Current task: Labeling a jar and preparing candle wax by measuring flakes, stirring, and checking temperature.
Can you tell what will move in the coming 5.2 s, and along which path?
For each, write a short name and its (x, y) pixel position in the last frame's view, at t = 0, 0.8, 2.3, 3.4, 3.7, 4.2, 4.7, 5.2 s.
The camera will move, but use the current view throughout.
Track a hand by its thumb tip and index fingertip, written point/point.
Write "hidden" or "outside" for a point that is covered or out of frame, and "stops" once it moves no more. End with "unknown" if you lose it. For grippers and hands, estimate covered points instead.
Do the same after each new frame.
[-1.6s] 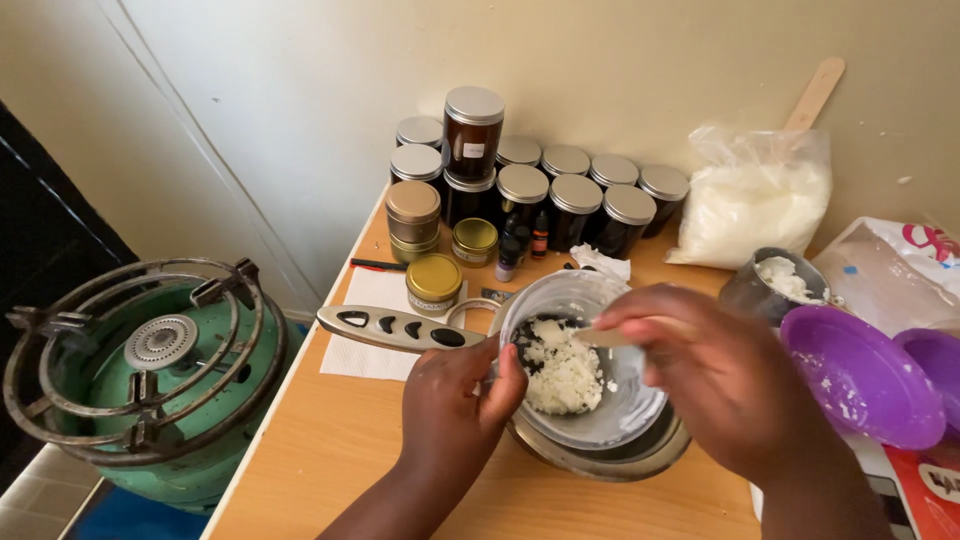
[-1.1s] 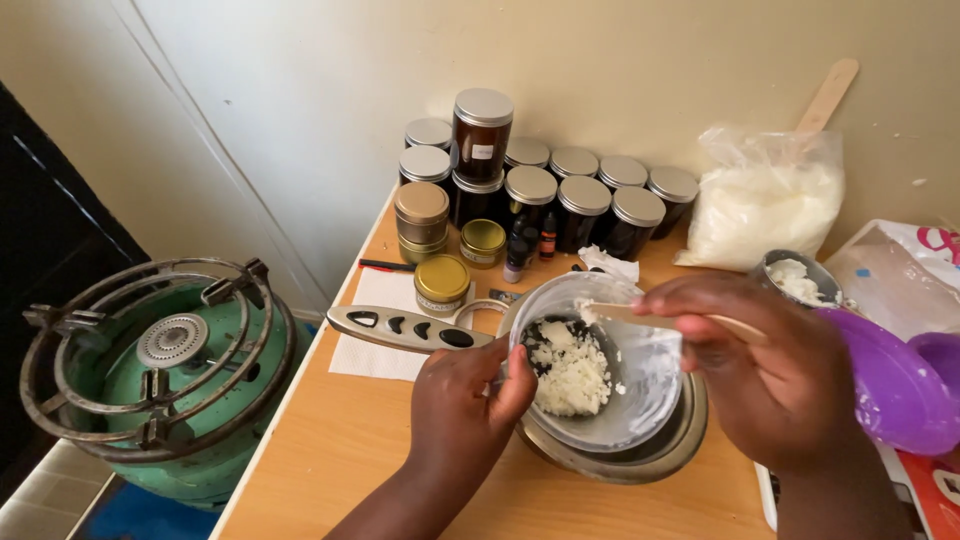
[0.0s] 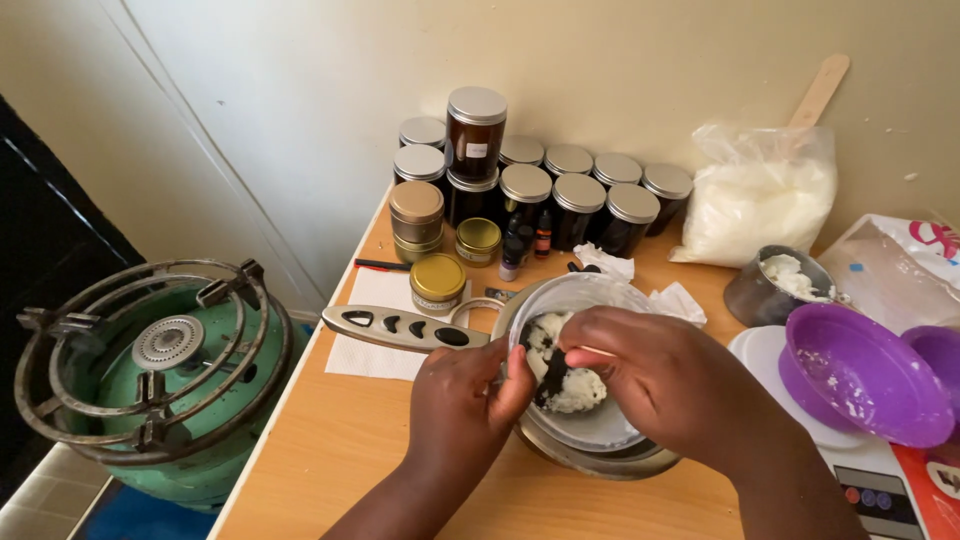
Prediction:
translucent plastic jug of wax flakes: (590, 363) (585, 361) (588, 363) (593, 376) (603, 382) (619, 370) (614, 373) (604, 378)
wooden stirring stick: (584, 356) (613, 346) (599, 370) (637, 361) (648, 367) (668, 373) (667, 370) (660, 367)
left hand: (517, 352)/(501, 391) (510, 353)/(497, 394) (518, 355)/(501, 395) (513, 362)/(501, 401) (537, 379)/(522, 392) (554, 387)/(537, 360) (543, 377)/(535, 362) (528, 368)/(523, 375)
right hand: (598, 354)/(565, 359) (621, 354)/(600, 346) (597, 348)/(581, 367) (692, 185)/(671, 201) (632, 194)/(631, 208) (582, 288)/(570, 280) (580, 286)/(565, 280) (674, 316)/(682, 310)

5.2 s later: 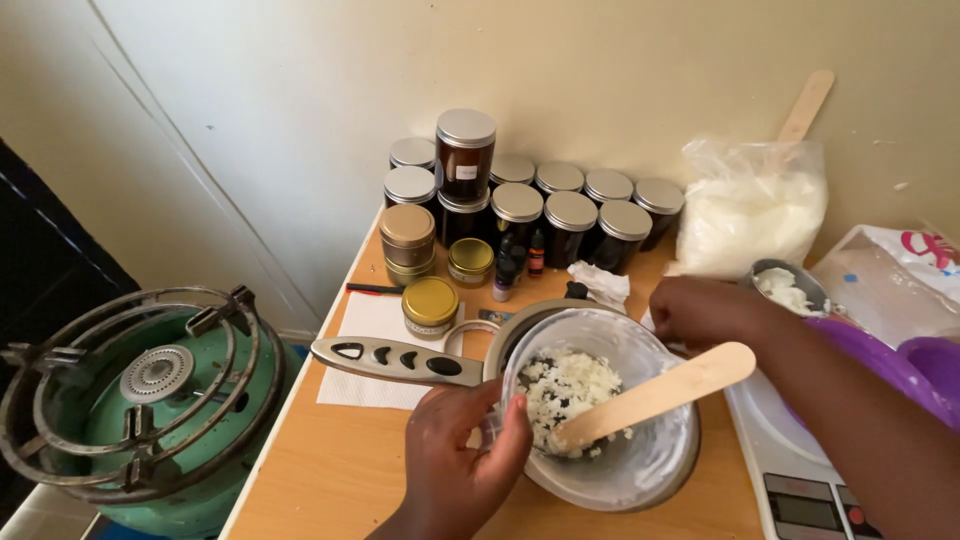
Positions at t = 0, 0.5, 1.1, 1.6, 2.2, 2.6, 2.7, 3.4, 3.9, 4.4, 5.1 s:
translucent plastic jug of wax flakes: (597, 408) (576, 385) (571, 377) (572, 373) (569, 372) (566, 366) (566, 366) (578, 378) (578, 379) stops
wooden stirring stick: (654, 396) (630, 376) (624, 366) (627, 361) (623, 360) (621, 351) (620, 351) (633, 369) (632, 368) (636, 374) (637, 375)
digital probe thermometer: hidden (672, 293) (845, 275) (846, 266) (797, 296) (674, 352) (672, 353) (683, 378) (679, 380) (698, 399) (694, 412)
left hand: (518, 399)/(515, 405) (499, 386)/(491, 431) (492, 380)/(494, 417) (492, 379)/(506, 400) (490, 378)/(500, 405) (490, 373)/(498, 402) (490, 373)/(501, 398) (501, 376)/(489, 427) stops
right hand: (670, 332)/(677, 326) (705, 301)/(700, 298) (923, 226)/(890, 203) (908, 247)/(882, 222) (859, 252)/(851, 231) (695, 321)/(671, 299) (689, 328)/(667, 304) (702, 340)/(673, 333) (702, 341)/(679, 341) (700, 327)/(682, 336) (705, 376)/(695, 385)

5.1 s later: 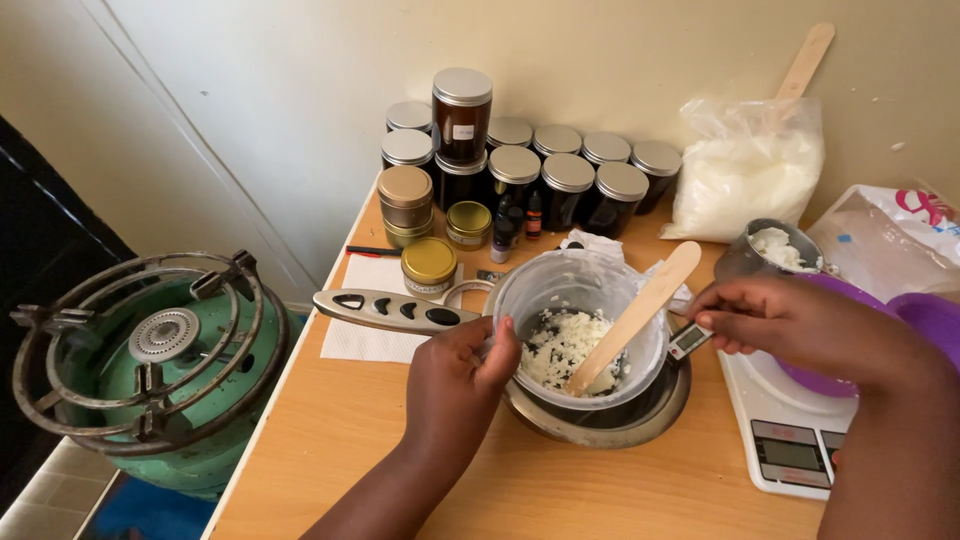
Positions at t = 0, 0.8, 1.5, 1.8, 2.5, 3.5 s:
wooden stirring stick: (633, 318) (627, 330) (605, 335) (577, 351) hidden (631, 353)
digital probe thermometer: (686, 343) (699, 333) (699, 333) (699, 333) (699, 333) (728, 333)
right hand: (699, 323)/(690, 333) (654, 262)/(641, 260) (604, 312)/(596, 309) (582, 330)/(569, 335) (547, 356)/(528, 344) (723, 305)/(715, 321)

